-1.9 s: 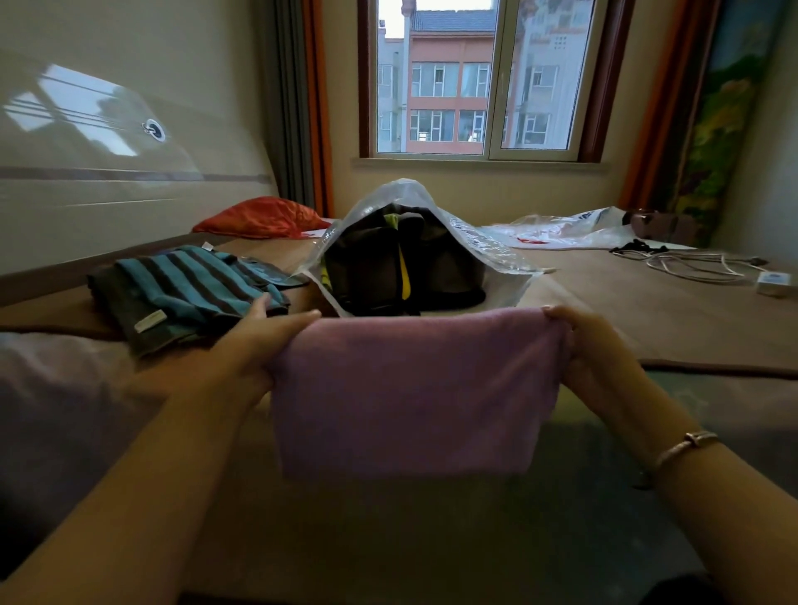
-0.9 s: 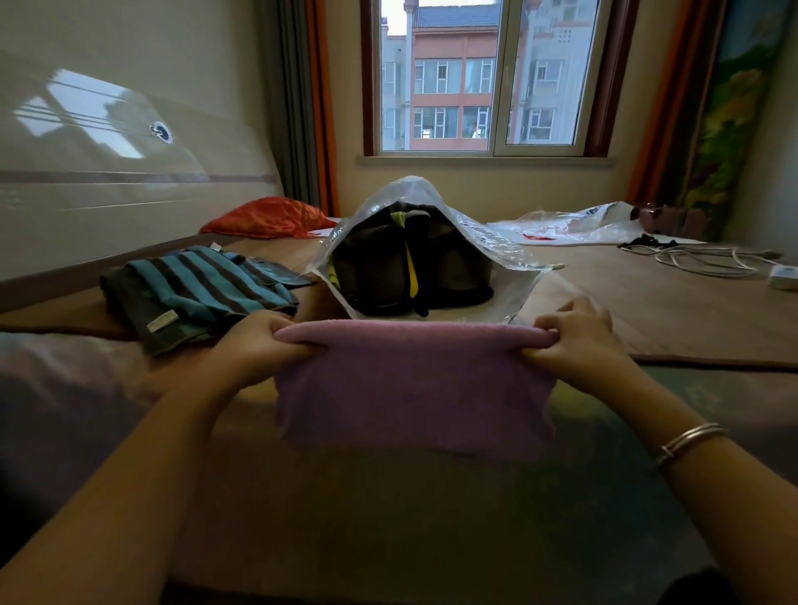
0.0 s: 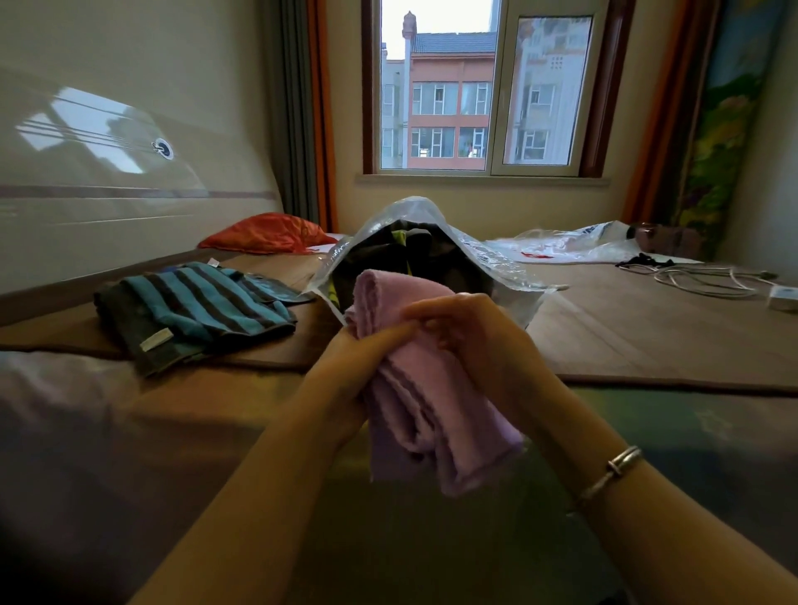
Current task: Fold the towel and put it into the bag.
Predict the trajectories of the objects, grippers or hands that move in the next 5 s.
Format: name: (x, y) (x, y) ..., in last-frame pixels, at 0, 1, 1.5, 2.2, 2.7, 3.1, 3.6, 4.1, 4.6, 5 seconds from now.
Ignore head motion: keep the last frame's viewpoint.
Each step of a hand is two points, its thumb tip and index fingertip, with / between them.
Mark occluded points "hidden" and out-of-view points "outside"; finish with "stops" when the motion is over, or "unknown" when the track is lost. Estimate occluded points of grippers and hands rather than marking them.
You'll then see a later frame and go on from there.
pink towel: (424, 380) (450, 285) (455, 273) (447, 271) stops
teal and brown striped towel: (194, 309) (194, 309) (194, 309) (194, 309) (194, 309) (185, 310) (202, 309) (192, 305) (251, 272) (403, 352)
left hand: (417, 325)/(410, 315) (426, 343)/(412, 320) (431, 351)/(416, 335) (303, 336)/(323, 322) (149, 382)/(155, 355) (162, 360)/(157, 346) (165, 359)/(176, 348) (151, 364)/(143, 339) (201, 313)/(150, 292) (292, 377)/(252, 344)
right hand: (452, 300)/(409, 310) (454, 268)/(454, 247) (418, 291)/(420, 263) (345, 314)/(340, 320) (221, 348)/(208, 311) (205, 285)/(203, 297) (187, 361)/(177, 331) (197, 322)/(198, 322) (270, 174)/(259, 192) (470, 236)/(468, 249)

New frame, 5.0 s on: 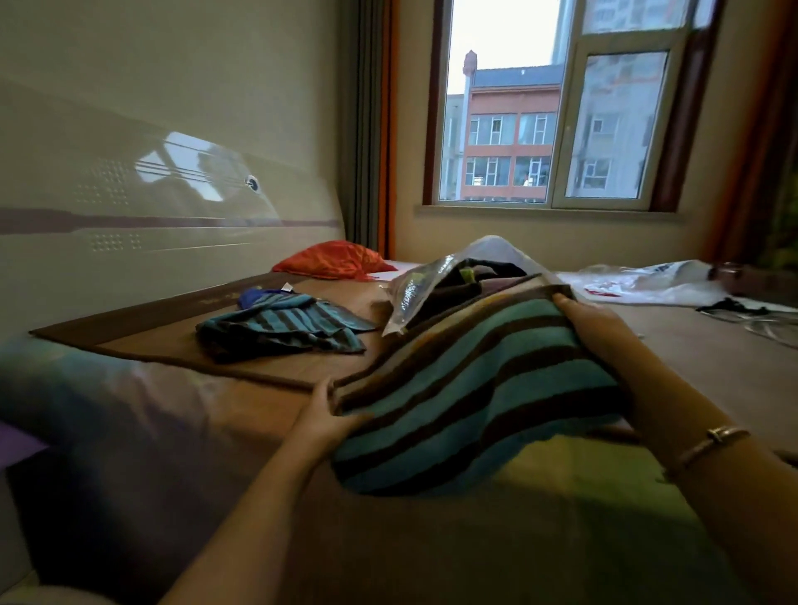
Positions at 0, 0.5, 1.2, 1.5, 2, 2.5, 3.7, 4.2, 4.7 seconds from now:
teal and brown striped towel: (474, 393) (517, 449) (515, 457) (511, 431) (514, 392) (467, 324) (454, 317) (452, 330) (452, 330)
left hand: (374, 411)/(337, 375) (420, 453)/(405, 453) (462, 374)/(445, 379) (503, 346)/(516, 373) (475, 375)/(479, 347) (418, 334)/(418, 360) (424, 343)/(419, 363) (310, 375)/(325, 385) (247, 391)/(260, 399)
right hand: (556, 289)/(550, 299) (616, 371)/(608, 372) (563, 345)/(550, 359) (521, 344)/(500, 372) (558, 375)/(531, 384) (480, 308)/(494, 299) (423, 337)/(420, 309) (338, 376)/(332, 367) (270, 348)/(280, 311)

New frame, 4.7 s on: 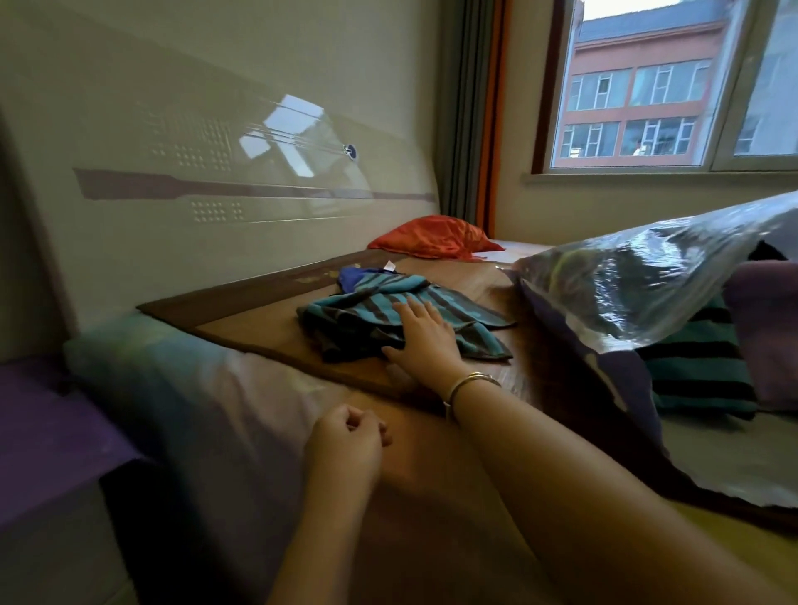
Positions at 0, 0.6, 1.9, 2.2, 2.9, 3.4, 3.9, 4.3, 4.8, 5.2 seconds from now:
teal and brown striped towel: (397, 321) (417, 339) (555, 471) (557, 474) (589, 518) outside outside outside outside outside
left hand: (363, 411)/(381, 427) (376, 393)/(356, 391) (501, 439)/(450, 400) (507, 404)/(434, 372) (454, 394)/(455, 398) (488, 139)/(460, 159) outside (688, 345)/(732, 286) (656, 295)/(689, 267) (641, 338)/(634, 342)
right hand: (383, 345)/(395, 297) (451, 312)/(448, 311) (782, 558)/(767, 528) outside outside unknown

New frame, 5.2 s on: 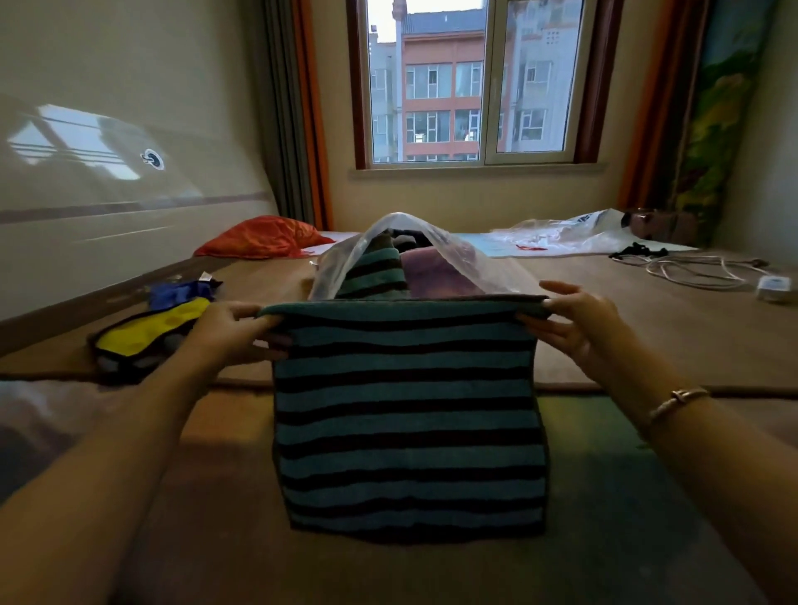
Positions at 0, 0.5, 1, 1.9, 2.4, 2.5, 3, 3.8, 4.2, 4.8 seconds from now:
teal and brown striped towel: (374, 272) (374, 272) (374, 272) (374, 272) (374, 272) (374, 272) (374, 272) (374, 272) (374, 272) (357, 283)
teal and brown striped towel: (409, 418) (410, 469) (408, 467) (422, 451) (421, 453) (417, 458) (420, 419) (437, 291) (437, 292) (424, 289)
left hand: (283, 314)/(288, 316) (281, 422)/(283, 421) (298, 405)/(302, 420) (312, 411)/(296, 380) (331, 397)/(320, 395) (349, 375)/(343, 381) (399, 359)/(398, 349) (404, 327)/(392, 311) (414, 356)/(397, 336) (368, 338)/(368, 304)
right hand: (544, 307)/(535, 287) (532, 382)/(523, 413) (524, 389)/(515, 396) (533, 412)/(543, 407) (494, 393)/(507, 385) (474, 379)/(480, 373) (423, 338)/(398, 343) (451, 269)/(477, 259) (412, 320)/(412, 274) (403, 324)/(400, 272)

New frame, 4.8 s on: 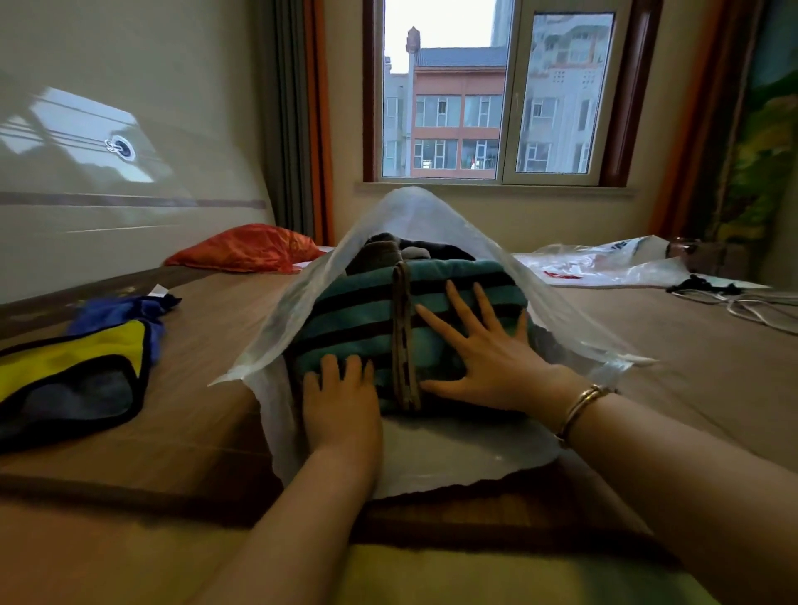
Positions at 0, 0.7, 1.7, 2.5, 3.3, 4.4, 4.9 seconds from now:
yellow and gray towel: (69, 380) (69, 380) (69, 380) (183, 422) outside (428, 522) (422, 559)
left hand: (368, 403)/(369, 346) (387, 405)/(389, 353) outside (67, 579)/(46, 475) (296, 603)/outside (155, 459)/(194, 405) (230, 466)/(251, 421)
right hand: (425, 383)/(423, 300) (419, 378)/(414, 291) (31, 463)/(46, 443) (150, 507)/(82, 546) (748, 525)/(744, 466) (712, 443)/(676, 427) (629, 471)/(633, 444)

